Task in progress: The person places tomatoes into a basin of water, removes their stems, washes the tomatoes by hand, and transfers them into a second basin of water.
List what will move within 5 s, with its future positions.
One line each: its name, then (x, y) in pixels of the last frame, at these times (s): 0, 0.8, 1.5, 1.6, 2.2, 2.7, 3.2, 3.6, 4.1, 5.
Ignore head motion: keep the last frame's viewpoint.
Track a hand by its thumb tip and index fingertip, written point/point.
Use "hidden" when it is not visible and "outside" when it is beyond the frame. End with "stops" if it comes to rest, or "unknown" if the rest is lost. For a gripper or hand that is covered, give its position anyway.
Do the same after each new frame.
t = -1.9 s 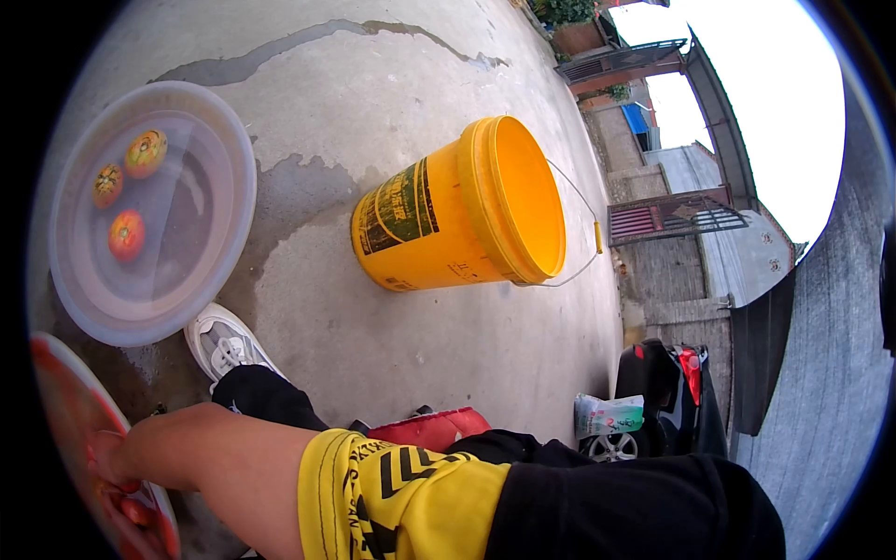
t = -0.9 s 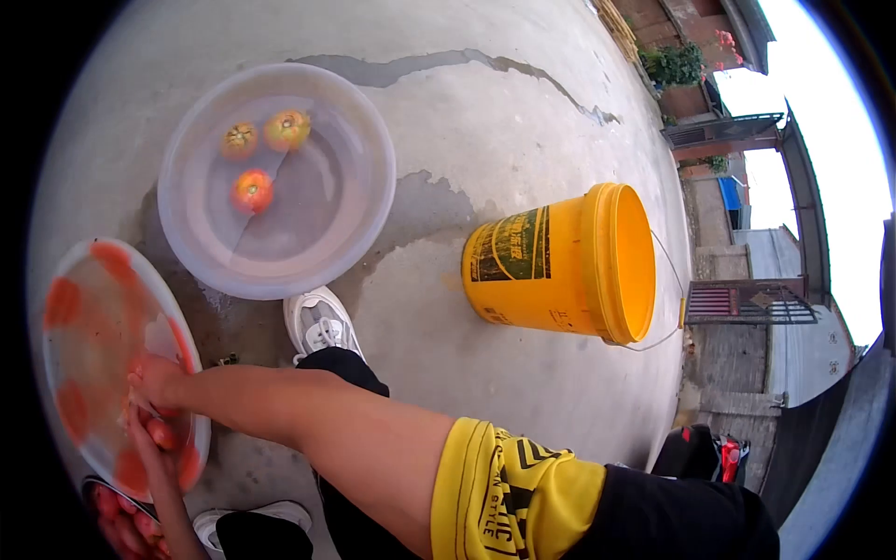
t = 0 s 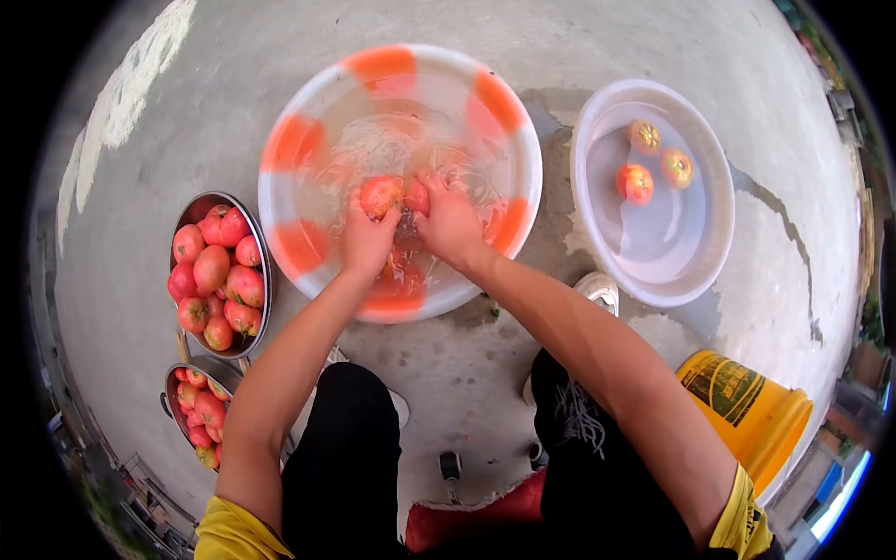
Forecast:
large red-orange tomato with dark stem scar: (381, 196) (389, 173) (358, 150) (356, 143) (405, 119) (624, 161) (615, 169) (620, 183) (616, 200) (616, 200)
small round red tomato: hidden hidden (335, 223) (333, 214) (384, 207) (607, 218) (640, 251) (640, 251) (640, 251) hidden
pink-red tomato with a pale crack: (416, 196) (415, 195) (421, 170) (423, 159) (488, 142) (648, 199) (647, 177) (647, 177) (647, 177) hidden
red tomato with a green patch: hidden (429, 247) (444, 232) (451, 222) (535, 211) (644, 232) (668, 221) (651, 212) (645, 207) hidden
small red tomato with yellow top: (193, 314) (193, 314) (193, 314) (193, 314) (193, 314) (193, 314) (193, 314) (193, 314) (193, 314) (166, 294)
left hand: (391, 202)/(368, 188) (392, 196)/(365, 155) (336, 140)/(366, 147) (330, 124)/(364, 131) (396, 94)/(417, 101) (645, 155)/(622, 156) (636, 183)/(602, 159) (629, 191)/(610, 167) (522, 191)/(523, 163) (191, 299)/(159, 273)
right hand: (417, 212)/(428, 175) (414, 212)/(422, 167) (408, 182)/(415, 136) (420, 158)/(420, 121) (550, 103)/(490, 94) (678, 194)/(657, 183) (679, 213)/(674, 212) (667, 205)/(666, 205) (654, 177)/(652, 163) (209, 292)/(197, 266)

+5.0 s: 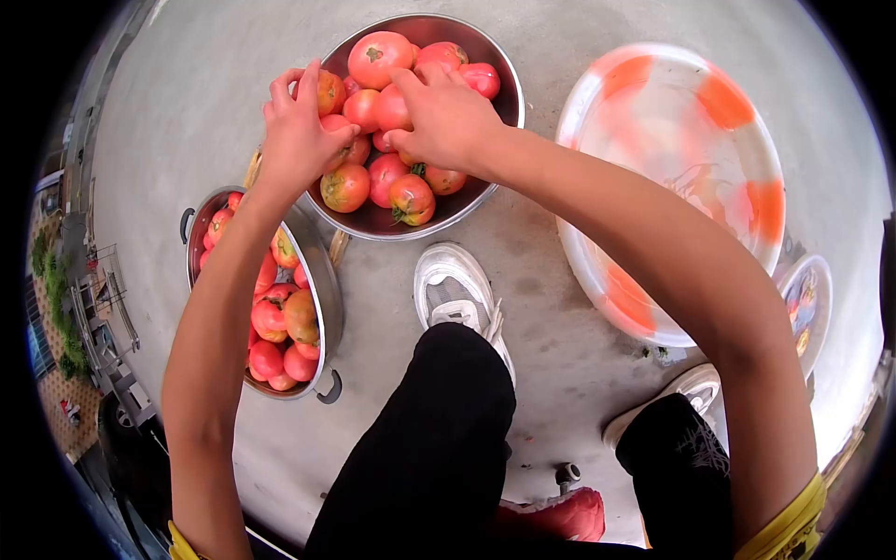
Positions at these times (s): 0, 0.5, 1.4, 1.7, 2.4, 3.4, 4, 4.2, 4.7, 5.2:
large smooth orange-red tomato: (399, 108) (569, 93) (700, 226) (697, 230) (682, 230) (666, 233) (665, 235) (673, 226) (684, 240) (677, 241)
small red tomato with yellow top: (323, 92) (342, 97) (667, 102) (741, 223) (796, 261) stops
pink-red tomato with green-yellow top: (337, 140) (366, 139) (621, 149) (718, 253) (740, 211) stops
left hand: (346, 123)/(324, 60) (364, 106)/(319, 77) (578, 87)/(532, 22) (678, 195)/(676, 147) (687, 220)/(684, 203) (662, 201)/(668, 229) (661, 207)/(666, 230) (671, 203)/(670, 225) (699, 235)/(691, 223) (687, 214)/(680, 233)
right hand: (398, 135)/(401, 89) (571, 105)/(580, 73) (700, 242)/(703, 213) (708, 220)/(699, 214) (698, 215)/(680, 213) (686, 237)/(673, 222) (673, 248)/(678, 216) (679, 243)/(680, 211) (713, 220)/(684, 229) (698, 227)/(679, 225)

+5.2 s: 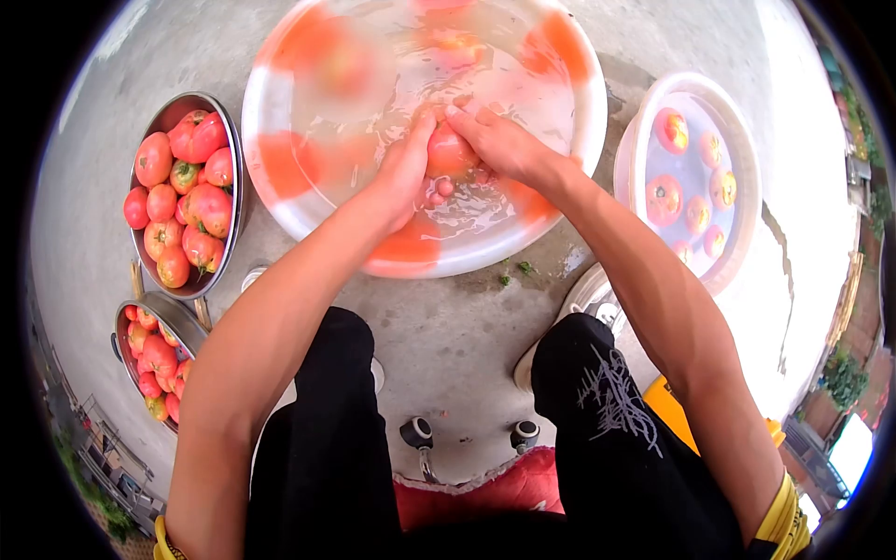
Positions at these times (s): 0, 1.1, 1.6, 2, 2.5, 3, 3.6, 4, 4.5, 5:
large smooth orange-red tomato: (449, 147) (458, 163) (441, 144) (437, 151) (445, 164) (462, 171) (481, 179) stops
small red tomato with yellow top: (456, 50) (456, 50) (456, 50) (456, 50) (456, 50) (456, 50) (456, 50) (456, 50) (456, 50) (502, 74)
pink-red tomato with green-yellow top: (343, 67) (343, 67) (343, 67) (343, 67) (379, 47) (410, 114) (433, 119) (432, 131) (438, 125) (431, 152)
left hand: (432, 114)/(453, 136) (439, 123)/(460, 148) (413, 115)/(436, 132) (407, 122)/(430, 135) (394, 59)/(354, 40) (382, 100)/(414, 123) (414, 99)/(428, 105) (409, 111)/(404, 126) (428, 114)/(431, 120) (430, 127)/(428, 147)
right hand: (445, 118)/(447, 129) (437, 117)/(451, 132) (428, 137)/(449, 121) (421, 153)/(425, 122) (424, 151)/(441, 152) (424, 160)/(432, 101) (427, 160)/(437, 111) (424, 166)/(441, 129) (438, 140)/(440, 120) (482, 92)/(479, 86)

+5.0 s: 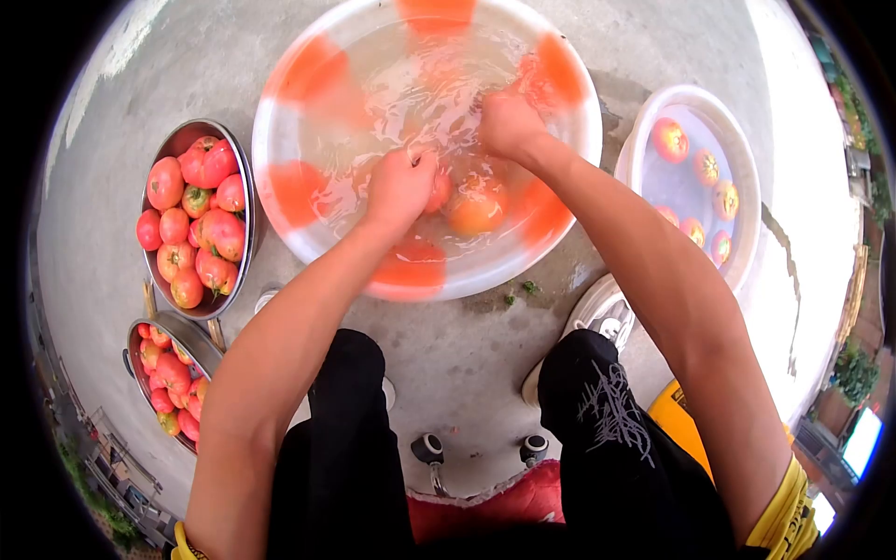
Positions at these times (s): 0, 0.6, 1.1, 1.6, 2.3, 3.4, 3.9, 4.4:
large smooth orange-red tomato: (476, 206) (476, 206) (476, 206) (476, 206) (473, 198) (468, 177) (469, 158) (494, 107)
small red tomato with yellow top: (497, 106) (468, 143) (461, 144) (469, 158) (428, 154) (392, 135) (396, 131) (425, 104)
pink-red tomato with green-yellow top: (433, 188) (436, 193) hidden hidden (429, 205) (410, 177) (411, 173) (412, 156)
left hand: (432, 154)/(432, 173) (454, 163)/(451, 152) (463, 174)/(447, 149) (473, 172)/(446, 116) (440, 156)/(425, 142) (391, 121)/(401, 128) (390, 114)/(394, 118) (404, 69)/(425, 82)
right hand: (482, 118)/(478, 111) (443, 132)/(441, 149) (445, 126)/(444, 145) (458, 101)/(436, 131) (451, 193)/(464, 180) (449, 157)/(452, 149) (459, 130)/(452, 143) (474, 113)/(490, 72)

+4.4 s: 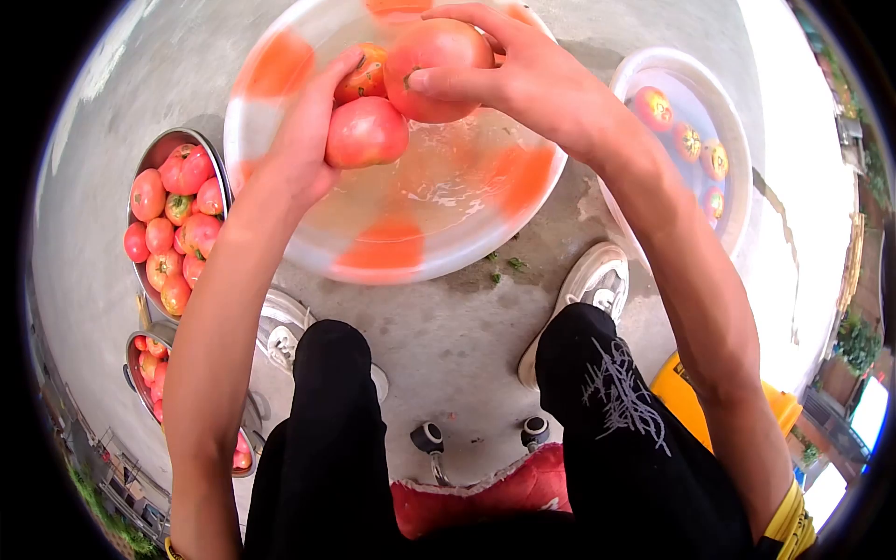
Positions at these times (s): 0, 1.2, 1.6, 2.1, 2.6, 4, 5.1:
large smooth orange-red tomato: (438, 70) (688, 169) (685, 187) (679, 174) (669, 153) stops
small red tomato with yellow top: (363, 74) (649, 126) (657, 152) hidden hidden hidden hidden
pink-red tomato with green-yellow top: (367, 133) (629, 179) (643, 192) hidden hidden hidden hidden
large lobed tomato with green stem: (202, 235) (202, 235) (202, 235) (202, 235) (202, 235) (209, 237) (398, 159)
left hand: (358, 51)/(383, 62) (667, 132)/(640, 118) (670, 156)/(651, 134) (663, 178)/(658, 159) (215, 222)/(212, 202) (207, 235)/(193, 215) (365, 120)/(392, 136)
right hand: (421, 79)/(444, 42) (708, 167)/(683, 162) (683, 183)/(693, 182) (693, 152)/(699, 142) (330, 218)/(340, 222) (232, 231)/(225, 225) (383, 132)/(401, 143)

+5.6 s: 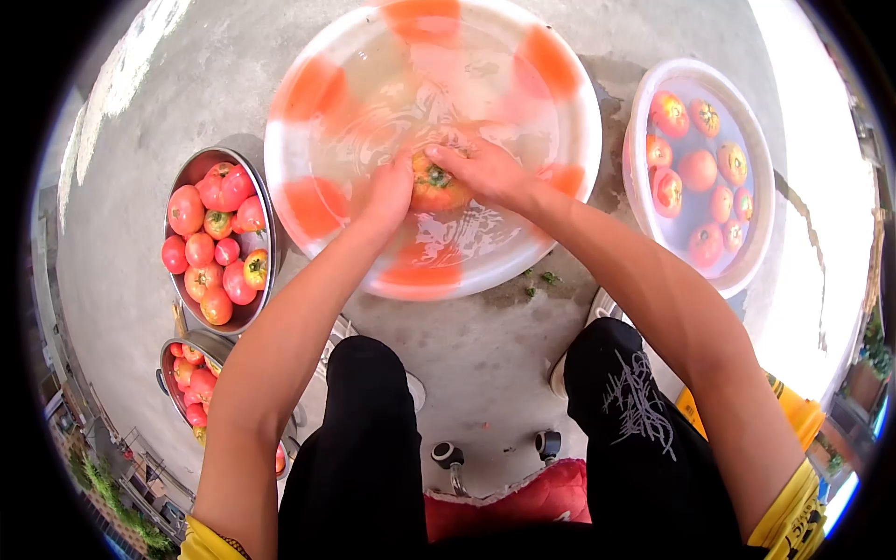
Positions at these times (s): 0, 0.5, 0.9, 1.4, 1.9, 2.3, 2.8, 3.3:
large lobed tomato with green stem: (438, 181) (432, 176) (427, 191) (429, 196) (422, 191) (414, 177) (420, 187) (423, 193)
left hand: (408, 151)/(422, 165) (410, 133)/(429, 149) (417, 138)/(425, 148) (421, 141)/(429, 151) (414, 140)/(425, 149) (395, 130)/(412, 134) (417, 140)/(427, 145) (421, 145)/(428, 150)
right hand: (430, 158)/(446, 148) (416, 184)/(435, 157) (421, 190)/(434, 192) (419, 189)/(430, 196) (425, 180)/(425, 188) (432, 163)/(420, 163) (424, 187)/(428, 182) (434, 191)/(431, 196)

